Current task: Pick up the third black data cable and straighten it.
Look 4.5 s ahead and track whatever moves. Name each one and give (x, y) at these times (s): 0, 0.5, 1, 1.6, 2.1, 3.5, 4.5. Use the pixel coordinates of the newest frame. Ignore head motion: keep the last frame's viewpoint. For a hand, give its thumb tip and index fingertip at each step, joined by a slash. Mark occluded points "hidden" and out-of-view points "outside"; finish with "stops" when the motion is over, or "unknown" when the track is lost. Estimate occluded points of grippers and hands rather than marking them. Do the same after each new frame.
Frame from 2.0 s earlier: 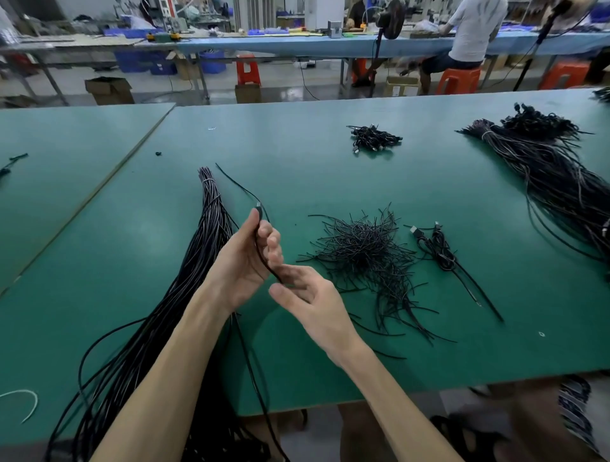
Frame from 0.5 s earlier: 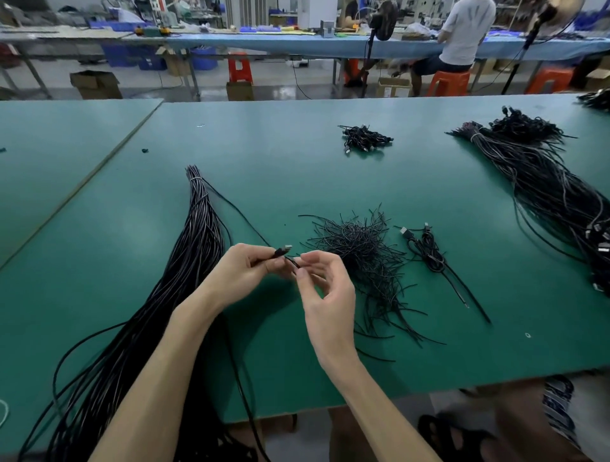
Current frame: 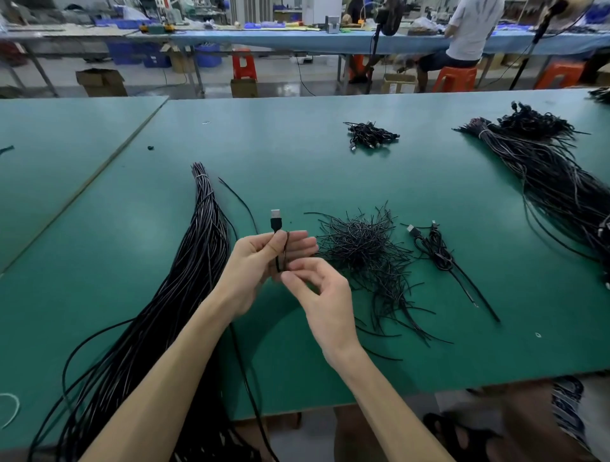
black USB data cable: (280, 255) (263, 256) (290, 267) (298, 254) (269, 248) (286, 252) (275, 251)
left hand: (283, 236)/(303, 239) (250, 223)/(253, 246) (286, 264)/(273, 286) (287, 254)/(288, 261) (260, 226)/(286, 230) (274, 252)/(283, 258) (263, 233)/(274, 237)
right hand: (283, 273)/(288, 266) (269, 291)/(265, 281) (286, 284)/(295, 269) (306, 270)/(312, 256) (279, 275)/(271, 276) (295, 270)/(285, 264) (276, 276)/(285, 258)

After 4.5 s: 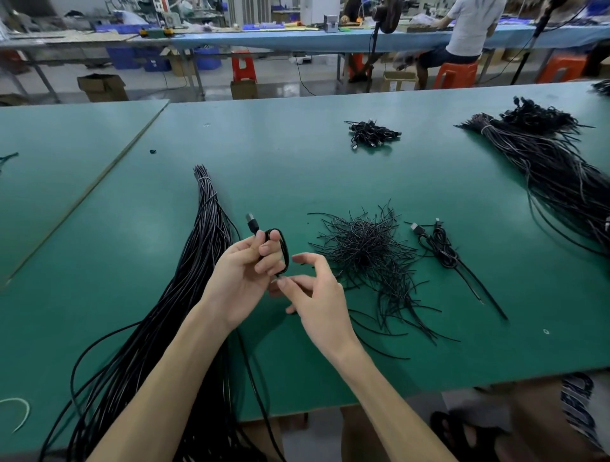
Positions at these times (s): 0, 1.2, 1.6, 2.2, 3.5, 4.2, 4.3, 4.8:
black USB data cable: (279, 251) (282, 259) (283, 259) (288, 261) (287, 266) stops
left hand: (267, 234)/(278, 238) (271, 239)/(280, 256) (273, 237)/(283, 257) (278, 243)/(285, 262) (285, 253)/(281, 265) (284, 251)/(292, 256) stops
right hand: (281, 277)/(290, 259) (294, 269)/(289, 271) (297, 267)/(293, 270) (301, 266)/(299, 251) (297, 276)/(298, 248) (288, 274)/(294, 251) (288, 273)/(297, 262) (288, 272)/(289, 264)

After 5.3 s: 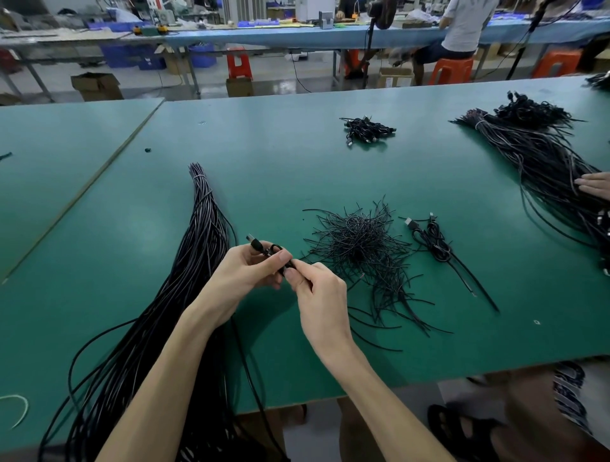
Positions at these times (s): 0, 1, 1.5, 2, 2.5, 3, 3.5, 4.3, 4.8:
black USB data cable: (286, 262) (292, 261) (292, 262) (295, 251) (307, 248) stops
black twist tie: hidden hidden hidden hidden hidden hidden hidden (288, 249) (297, 268)
left hand: (289, 257)/(289, 261) (290, 259)/(291, 257) (287, 257)/(291, 259) (282, 249)/(290, 243) (327, 241)/(319, 240) (302, 235)/(304, 239) (332, 250)/(324, 249) (288, 250)/(285, 256) (290, 277)/(286, 281)
right hand: (290, 267)/(284, 258) (298, 265)/(289, 263) (297, 266)/(291, 259) (306, 259)/(295, 260) (313, 255)/(301, 256) stops

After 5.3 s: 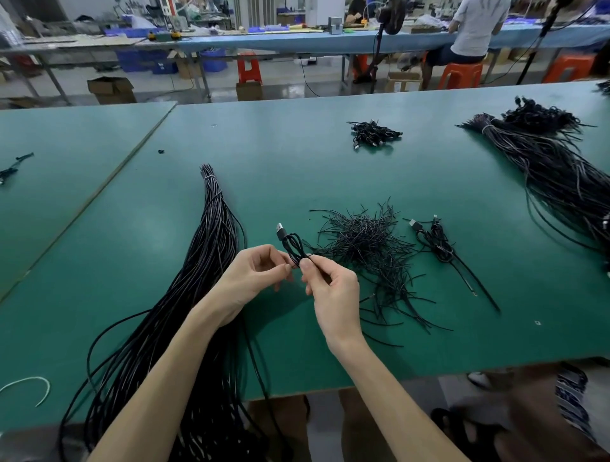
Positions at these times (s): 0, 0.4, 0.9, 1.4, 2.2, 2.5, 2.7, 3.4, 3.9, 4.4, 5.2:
left hand: (289, 270)/(282, 275) (297, 272)/(291, 273) (301, 275)/(307, 234) (298, 276)/(300, 225) (296, 270)/(304, 249) (282, 267)/(300, 252) (279, 270)/(301, 252) (286, 262)/(292, 261) (292, 258)/(293, 271) (291, 264)/(286, 280) (289, 264)/(276, 281)
right hand: (308, 260)/(301, 260) (309, 257)/(297, 262) (300, 259)/(288, 261) (293, 266)/(287, 273) (303, 261)/(291, 269) (296, 262)/(284, 269) (299, 262)/(286, 269) (300, 261)/(288, 272) (304, 261)/(291, 272) (300, 267)/(296, 264) (295, 264)/(300, 260)

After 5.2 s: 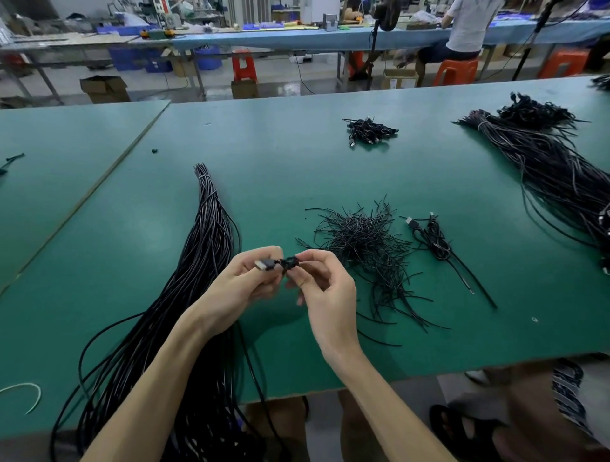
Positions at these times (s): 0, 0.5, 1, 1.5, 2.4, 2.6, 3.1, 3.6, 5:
black USB data cable: (288, 263) (294, 276) (274, 247) (290, 260) (272, 245) (284, 249) (303, 293) (284, 247) (297, 262)
black twist tie: hidden (288, 270) (271, 248) (271, 247) (270, 246) (282, 252) (282, 251) (282, 250) (294, 267)
left hand: (284, 264)/(271, 281) (284, 267)/(277, 282) (265, 242)/(261, 260) (281, 257)/(275, 277) (261, 240)/(261, 260) (278, 251)/(275, 272) (292, 273)/(291, 288) (279, 253)/(274, 274) (286, 263)/(282, 283)
right hand: (290, 264)/(296, 259) (295, 260)/(299, 241) (281, 268)/(271, 265) (292, 269)/(278, 261) (276, 275)/(269, 272) (298, 260)/(286, 282) (301, 249)/(280, 267) (302, 253)/(283, 283) (312, 247)/(296, 293)

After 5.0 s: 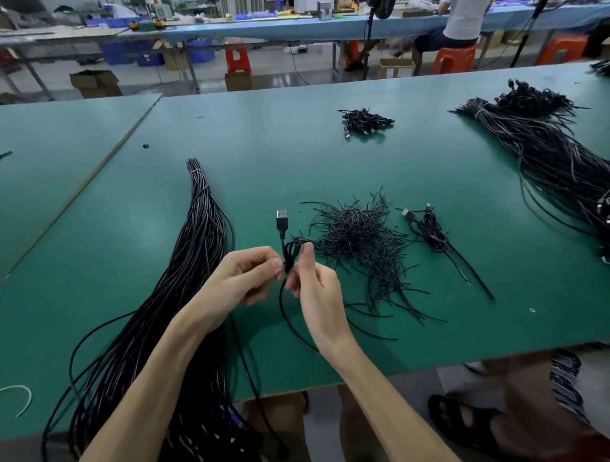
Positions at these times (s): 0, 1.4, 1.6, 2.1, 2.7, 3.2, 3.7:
black USB data cable: (290, 257) (270, 259) (271, 254) (267, 258) (273, 258) stops
left hand: (279, 258)/(275, 278) (269, 250)/(281, 256) (271, 254)/(283, 261) (269, 260)/(267, 265) (272, 255)/(285, 261) (270, 259)/(286, 254) (271, 254)/(273, 270)
right hand: (305, 242)/(289, 289) (260, 278)/(276, 268) (267, 273)/(276, 286) (272, 271)/(261, 289) (272, 268)/(266, 293) (278, 262)/(265, 289) (264, 263)/(262, 287)

